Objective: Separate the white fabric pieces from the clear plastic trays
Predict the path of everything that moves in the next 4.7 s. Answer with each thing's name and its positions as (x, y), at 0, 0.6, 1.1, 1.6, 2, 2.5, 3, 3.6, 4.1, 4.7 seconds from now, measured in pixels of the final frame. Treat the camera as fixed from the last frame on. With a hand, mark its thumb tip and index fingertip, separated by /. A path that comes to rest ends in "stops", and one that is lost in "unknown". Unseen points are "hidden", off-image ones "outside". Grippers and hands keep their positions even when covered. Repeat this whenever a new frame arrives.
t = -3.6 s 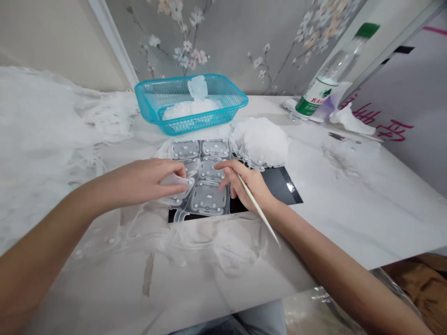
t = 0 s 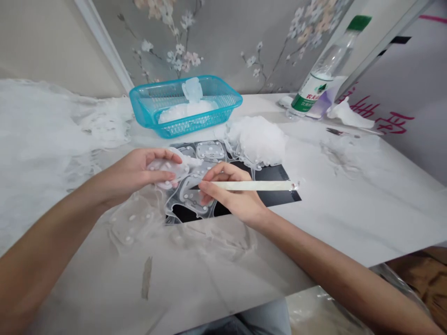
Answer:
white craft knife: (248, 186) (239, 200) (237, 197) (228, 217) (243, 194) (252, 183) (261, 185) (257, 204) (262, 225) (258, 229)
sheet of clear plastic trays: (190, 186) (191, 185) (190, 185) (190, 183) (192, 184) hidden hidden (193, 187) (196, 190) (197, 192)
left hand: (182, 174)/(179, 166) (184, 173)/(185, 167) (186, 176)/(188, 168) (183, 187)/(188, 176) (179, 181)/(182, 163) unknown
right hand: (198, 184)/(209, 184) (192, 197)/(191, 191) (193, 200)/(190, 194) (195, 214)/(182, 210) (197, 193)/(197, 193) (206, 181)/(213, 181) (215, 172)/(221, 174) (207, 185)/(214, 186) (209, 196)/(220, 197) (208, 195)/(214, 201)

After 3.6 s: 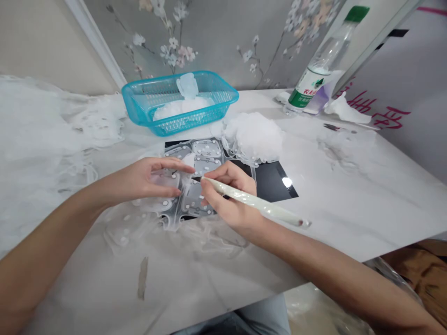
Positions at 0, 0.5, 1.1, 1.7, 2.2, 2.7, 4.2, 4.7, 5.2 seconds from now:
white craft knife: (253, 202) (257, 223) (253, 228) (245, 233) (241, 237) (244, 204) (237, 213) (235, 203) (243, 217)
sheet of clear plastic trays: (189, 186) (191, 189) (192, 192) (192, 191) (191, 191) (190, 191) (194, 198) (195, 192) (185, 188)
white fabric piece: hidden hidden hidden hidden hidden hidden (193, 179) (174, 155) (153, 129)
left hand: (184, 193)/(194, 173) (197, 197)/(208, 168) (191, 191)/(207, 175) (186, 188)/(208, 178) (188, 189)/(210, 178) (190, 183)/(206, 165) (194, 173)/(178, 178) unknown
right hand: (202, 183)/(209, 185) (204, 195)/(215, 196) (202, 194)/(209, 200) (199, 198)/(204, 204) (194, 208)/(203, 211) (195, 201)/(204, 200) (199, 181)/(224, 180) (212, 180)/(228, 179) (199, 179)/(232, 178)

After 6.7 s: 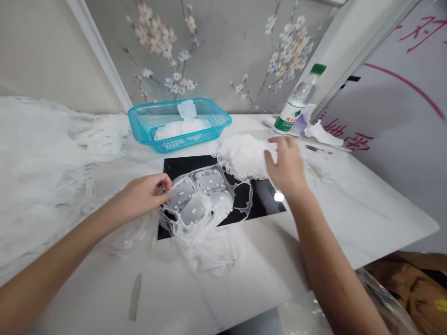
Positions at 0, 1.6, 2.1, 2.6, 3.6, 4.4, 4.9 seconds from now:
sheet of clear plastic trays: (196, 205) (196, 214) (195, 220) (188, 222) (210, 231) (196, 235) (188, 225)
white fabric piece: hidden (190, 183) (255, 153) (225, 167) (261, 156) (233, 160) hidden
right hand: (267, 155)/(268, 145) (207, 184)/(204, 184) (272, 143)/(266, 152) (236, 155)/(233, 167) (270, 145)/(268, 149) (243, 155)/(228, 150) (212, 193)/(216, 155)

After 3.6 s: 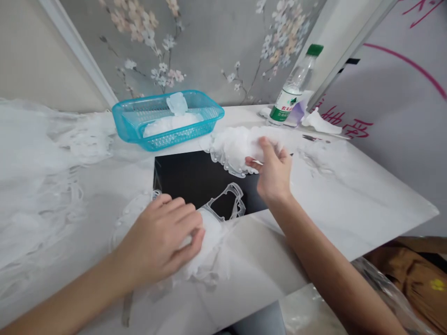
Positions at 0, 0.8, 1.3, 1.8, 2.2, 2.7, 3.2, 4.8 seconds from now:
sheet of clear plastic trays: (199, 234) (183, 241) (174, 230) (197, 211) (193, 216) (179, 213) (186, 217) (171, 226)
white fabric piece: (253, 151) (222, 156) hidden hidden hidden hidden hidden hidden
left hand: (198, 229)/(192, 238) (184, 198)/(184, 197) (151, 177)/(154, 171) (184, 200)/(182, 205) (179, 202)/(186, 194) (167, 179)/(177, 182) (179, 196)/(182, 198) (144, 175)/(135, 189)
right hand: (262, 138)/(260, 142) (233, 151)/(217, 146) (201, 193)/(204, 152) (215, 167)/(211, 169) (207, 177)/(215, 173) (192, 200)/(189, 189) (189, 214)/(190, 195) (188, 201)/(185, 204)

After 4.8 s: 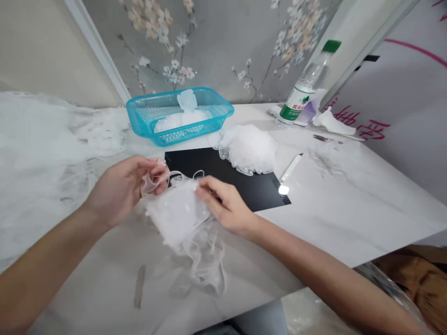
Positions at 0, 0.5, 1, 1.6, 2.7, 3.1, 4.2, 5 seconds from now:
sheet of clear plastic trays: (182, 216) (190, 209) (189, 209) (187, 208) (193, 200) (187, 204) hidden (198, 190)
white fabric piece: (182, 200) (199, 182) (263, 146) (249, 150) hidden hidden hidden hidden
white fabric piece: hidden hidden hidden hidden (198, 178) (192, 186) (255, 150) hidden
left hand: (158, 165)/(150, 179) (196, 198)/(199, 199) unknown
right hand: (198, 193)/(195, 196) (213, 182)/(213, 177) (277, 135)/(273, 140) (265, 140)/(265, 141) (212, 177)/(211, 177) (201, 194)/(200, 185) (263, 144)/(258, 142) (220, 170)/(224, 161)

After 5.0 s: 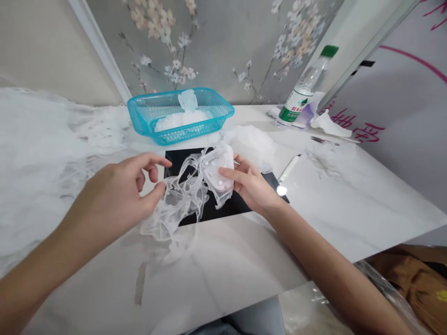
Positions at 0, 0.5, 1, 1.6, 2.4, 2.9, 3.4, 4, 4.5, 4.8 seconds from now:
sheet of clear plastic trays: (199, 188) (196, 191) (190, 191) (189, 185) (184, 186) (181, 190) (187, 187) (184, 190) (184, 193) (185, 195)
left hand: (156, 186)/(162, 171) (197, 195)/(194, 204) (190, 183)/(184, 194) (180, 172)/(185, 179) (192, 184)/(181, 159) (171, 180)/(174, 160) (180, 166)/(198, 170) (190, 181)/(188, 194) (190, 195)/(187, 202) (194, 197)/(194, 207)
right hand: (222, 169)/(225, 160) (205, 186)/(211, 173) (207, 177)/(218, 173) (218, 175)/(224, 162) (204, 195)/(205, 188) (208, 175)/(207, 176) (209, 179)/(212, 181) (205, 178)/(210, 188) (199, 195)/(196, 191) (200, 203)/(197, 198)

